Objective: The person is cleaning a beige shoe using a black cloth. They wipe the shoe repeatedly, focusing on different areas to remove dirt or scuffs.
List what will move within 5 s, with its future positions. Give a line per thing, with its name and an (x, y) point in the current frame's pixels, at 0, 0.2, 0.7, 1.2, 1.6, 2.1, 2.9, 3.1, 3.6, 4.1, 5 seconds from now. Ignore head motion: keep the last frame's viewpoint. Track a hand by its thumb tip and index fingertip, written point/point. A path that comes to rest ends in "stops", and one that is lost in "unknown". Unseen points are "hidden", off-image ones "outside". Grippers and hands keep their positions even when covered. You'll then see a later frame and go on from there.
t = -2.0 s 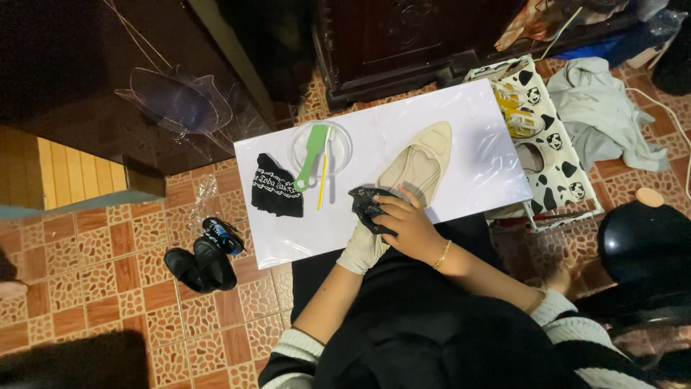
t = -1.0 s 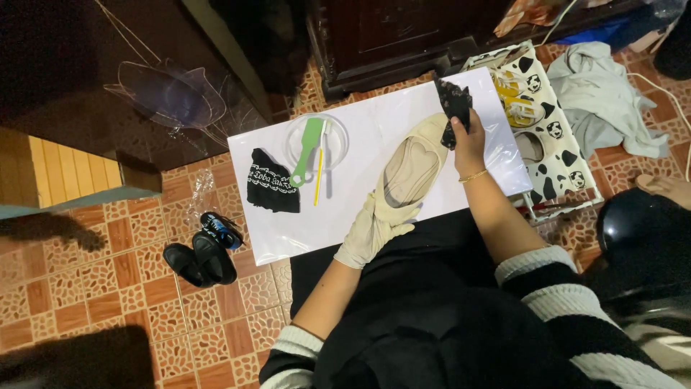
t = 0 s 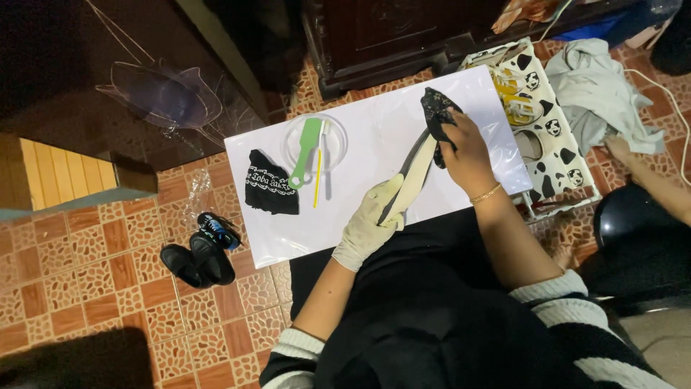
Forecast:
beige pointed flat shoe: (413, 173) (405, 180) (410, 176) (410, 167) (399, 165) (402, 159) (403, 161) (405, 161) (397, 165) (408, 157) (401, 165)
black patterned cleaning cloth: (437, 117) (410, 134) (422, 112) (437, 98) (432, 118) (432, 157) (361, 202) (376, 199) (431, 178) (385, 190) (474, 115)
left hand: (391, 218)/(395, 179) (391, 215)/(394, 177) (395, 216)/(397, 180) (389, 212)/(388, 177) (364, 193)/(364, 167) (401, 212)/(371, 163) (385, 198)/(374, 177) (390, 200)/(376, 175) (397, 207)/(376, 168) (344, 181)/(372, 168) (364, 181)/(373, 166)
right hand: (443, 137)/(442, 131) (419, 172)/(414, 160) (429, 136)/(425, 125) (442, 106)/(438, 101) (431, 129)/(428, 122) (427, 167)/(430, 152) (371, 235)/(365, 228) (384, 230)/(378, 219) (445, 199)/(440, 183) (383, 220)/(377, 212) (471, 129)/(480, 115)

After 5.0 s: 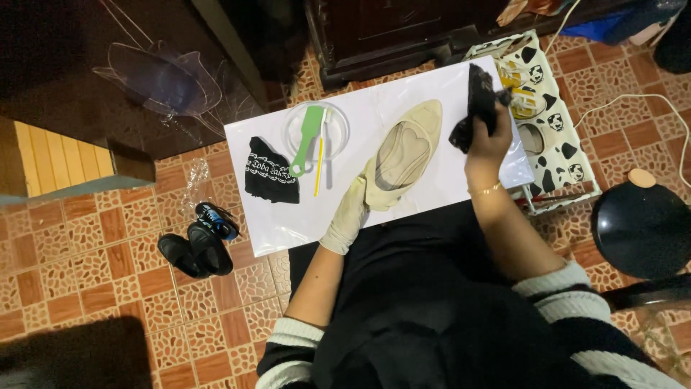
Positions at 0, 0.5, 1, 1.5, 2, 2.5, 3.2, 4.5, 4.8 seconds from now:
black patterned cleaning cloth: (478, 105) (437, 92) (466, 115) (471, 143) (453, 145) (428, 110) (442, 121) (364, 179) (364, 181)
left hand: (366, 170)/(375, 155) (373, 176)/(376, 158) (375, 179)/(374, 159) (374, 178)/(372, 156) (378, 180)/(376, 160) (376, 182)/(376, 163) (395, 200)/(364, 152) (341, 171)/(371, 163) (341, 178)/(363, 169)
right hand: (475, 119)/(485, 105) (444, 103)/(449, 86) (484, 102)/(481, 106) (477, 126)/(486, 124) (441, 162)/(455, 140) (427, 124)/(425, 111) (438, 130)/(442, 117) (381, 197)/(371, 189) (382, 201)/(372, 194)

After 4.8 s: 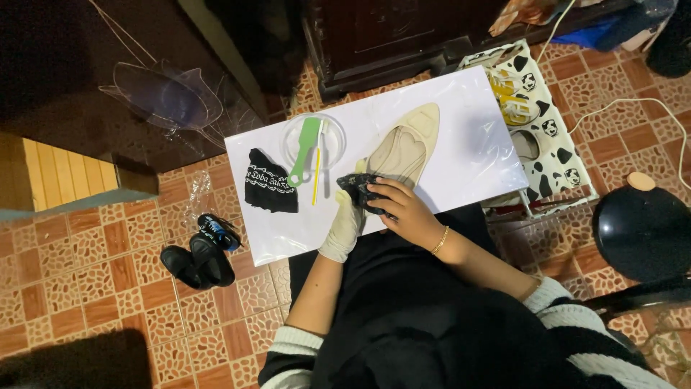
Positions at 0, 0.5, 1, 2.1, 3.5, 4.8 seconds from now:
black patterned cleaning cloth: (360, 189) (458, 137) (452, 142) (426, 110) (439, 121) (427, 110)
left hand: (338, 187)/(360, 178) (337, 179)/(359, 162) (341, 177)/(361, 159) (380, 201)/(356, 158) (379, 195)/(359, 158) (379, 185)/(356, 149)
right hand: (378, 209)/(367, 202) (462, 149)/(462, 133) (444, 155)/(443, 138) (424, 113)/(418, 103) (436, 129)/(438, 116) (424, 123)/(428, 108)

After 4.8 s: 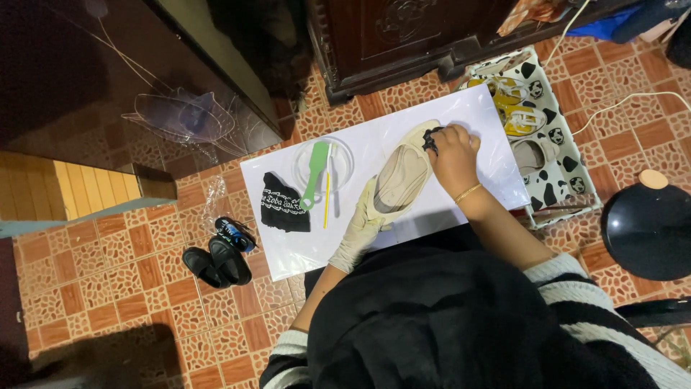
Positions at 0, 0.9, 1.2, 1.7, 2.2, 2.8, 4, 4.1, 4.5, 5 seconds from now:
black patterned cleaning cloth: (432, 138) (433, 141) (421, 130) (420, 128) (411, 119) (409, 119) (424, 117) (426, 119) (419, 123) (428, 126)
right hand: (429, 150)/(433, 137) (436, 153)/(427, 141) (426, 134)/(416, 125) (423, 133)/(413, 126) (410, 139)/(402, 135) (410, 134)/(405, 131) (427, 127)/(418, 123) (429, 128)/(420, 122) (425, 137)/(416, 134) (435, 140)/(423, 135)

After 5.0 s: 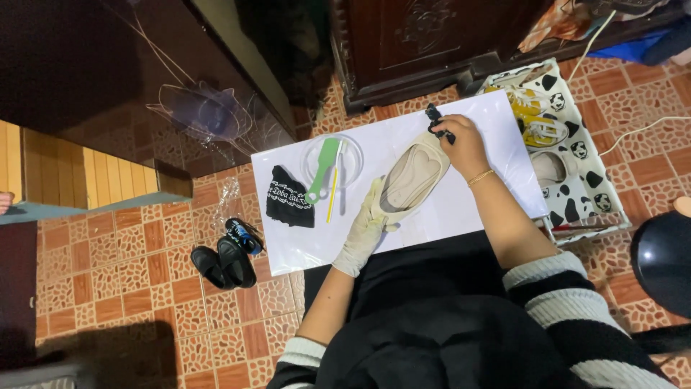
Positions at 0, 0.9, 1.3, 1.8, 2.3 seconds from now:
black patterned cleaning cloth: (438, 122) (456, 138) (436, 137) (431, 128) (441, 135)
right hand: (445, 137)/(433, 130) (460, 147)/(454, 135) (434, 151)/(431, 141) (432, 137)/(431, 129) (442, 141)/(438, 123)

